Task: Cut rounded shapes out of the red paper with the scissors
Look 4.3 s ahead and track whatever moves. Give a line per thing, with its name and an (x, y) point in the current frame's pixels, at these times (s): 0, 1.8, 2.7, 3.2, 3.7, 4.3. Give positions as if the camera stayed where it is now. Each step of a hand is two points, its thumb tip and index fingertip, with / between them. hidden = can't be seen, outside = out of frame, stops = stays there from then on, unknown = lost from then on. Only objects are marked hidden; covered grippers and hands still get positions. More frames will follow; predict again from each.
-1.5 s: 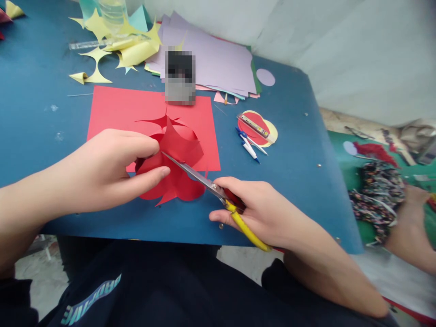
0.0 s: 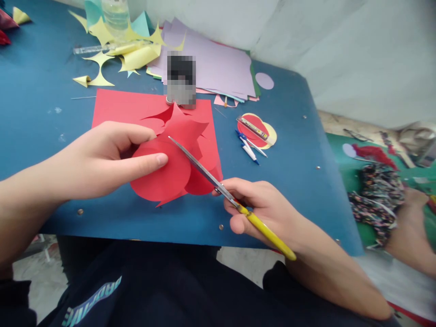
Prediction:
jagged red paper offcut: (188, 144) hidden (193, 151) (196, 153) (198, 155) (198, 157)
right hand: (223, 231)/(212, 202) (235, 238)/(218, 205) (234, 233)/(217, 207) (236, 233)/(221, 209) (234, 233)/(230, 210) (238, 237)/(231, 212)

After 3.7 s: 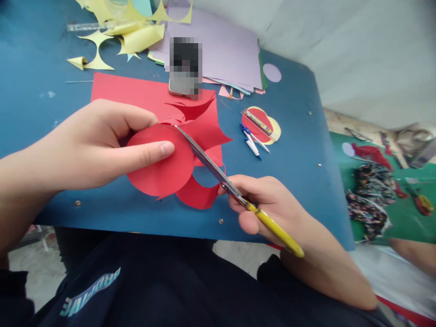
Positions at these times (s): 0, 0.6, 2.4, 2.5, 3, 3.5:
red paper circle: (160, 161) (158, 157) (162, 159) (161, 159) (158, 154) (158, 149)
jagged red paper offcut: (203, 145) (203, 148) (205, 166) (204, 166) (203, 170) (203, 177)
left hand: (173, 147)/(155, 162) (170, 142)/(145, 160) (171, 145)/(150, 162) (171, 145)/(149, 162) (168, 140)/(149, 155) (169, 133)/(149, 155)
right hand: (240, 228)/(232, 204) (245, 232)/(233, 206) (245, 230)/(225, 201) (246, 231)/(227, 201) (247, 232)/(225, 200) (246, 229)/(225, 198)

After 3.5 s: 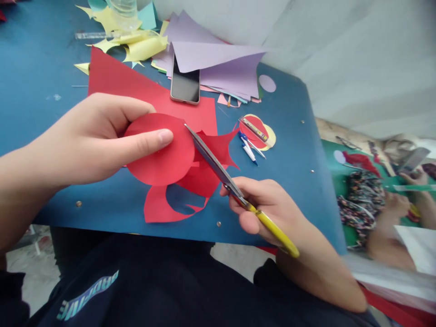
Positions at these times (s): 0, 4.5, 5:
scissors with red and yellow handles: (240, 198) (238, 195) (223, 184)
jagged red paper offcut: (201, 177) (165, 169) (165, 169)
right hand: (240, 226)/(222, 200) (229, 215)/(218, 194) (202, 188)/(215, 181)

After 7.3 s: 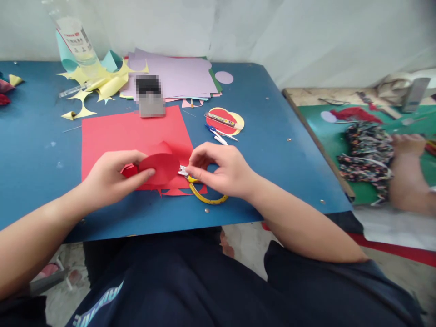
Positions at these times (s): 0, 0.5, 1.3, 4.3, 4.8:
scissors with red and yellow handles: (194, 179) (194, 179) (194, 179) (179, 142) (160, 150)
red paper circle: (158, 169) (134, 135) (221, 114) (207, 120) (207, 120)
jagged red paper offcut: (165, 150) (165, 150) (165, 150) (62, 88) (78, 96)
slim pencil lead case: (221, 119) (217, 116) (229, 100) (221, 121) (221, 121)
left hand: (153, 171)/(148, 172) (137, 140)/(132, 131) (212, 111)/(205, 106) (79, 96)/(51, 66) (89, 94)/(78, 88)
right hand: (186, 170)/(192, 167) (216, 124)/(217, 114) (229, 110)/(228, 104) (189, 148)/(193, 142) (68, 42)/outside

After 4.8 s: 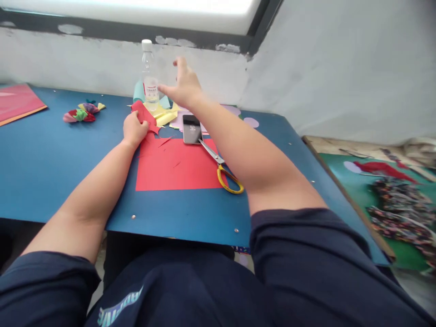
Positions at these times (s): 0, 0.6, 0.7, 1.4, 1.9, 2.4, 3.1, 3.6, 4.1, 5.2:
scissors with red and yellow handles: (221, 165) (221, 165) (221, 165) (221, 165) (221, 165) (231, 158) (223, 121) (225, 127) stops
jagged red paper offcut: (145, 119) (148, 124) (148, 123) (151, 120) (157, 122) (159, 117) (157, 115) (160, 117) stops
blue and white drawing compass: (254, 169) (254, 169) (254, 169) (254, 169) (254, 169) hidden hidden (249, 166) hidden (195, 166)
clear plastic bottle: (150, 74) (149, 73) (151, 66) (155, 74) (161, 77) stops
left hand: (150, 118)/(143, 112) (150, 109)/(144, 107) (151, 108)/(145, 106) (159, 111)/(150, 110) (157, 110)/(153, 108) (158, 110)/(153, 111) (160, 115)/(154, 109) (172, 135)/(169, 126) (156, 139)/(153, 132) (163, 144)/(160, 142)
right hand: (157, 89)/(171, 66) (143, 77)/(151, 71) (145, 72)/(153, 66) (154, 94)/(159, 83) (231, 156)/(234, 151) (227, 169)/(227, 159) (222, 126)/(223, 125) (250, 175)/(247, 171) unknown

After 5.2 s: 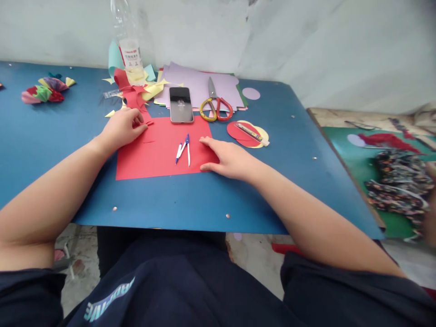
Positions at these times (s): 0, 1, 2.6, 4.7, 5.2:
red paper sheet: (166, 147) (166, 147) (176, 150) (176, 188) (176, 188)
blue and white drawing compass: (183, 150) (183, 150) (204, 148) (206, 180) (206, 180)
left hand: (146, 126)/(142, 125) (147, 123)/(145, 117) (155, 140)/(158, 128) (165, 137)/(158, 125) (163, 136)/(156, 127)
right hand: (200, 169)/(198, 141) (201, 149)/(206, 135) (210, 165)/(200, 169) unknown

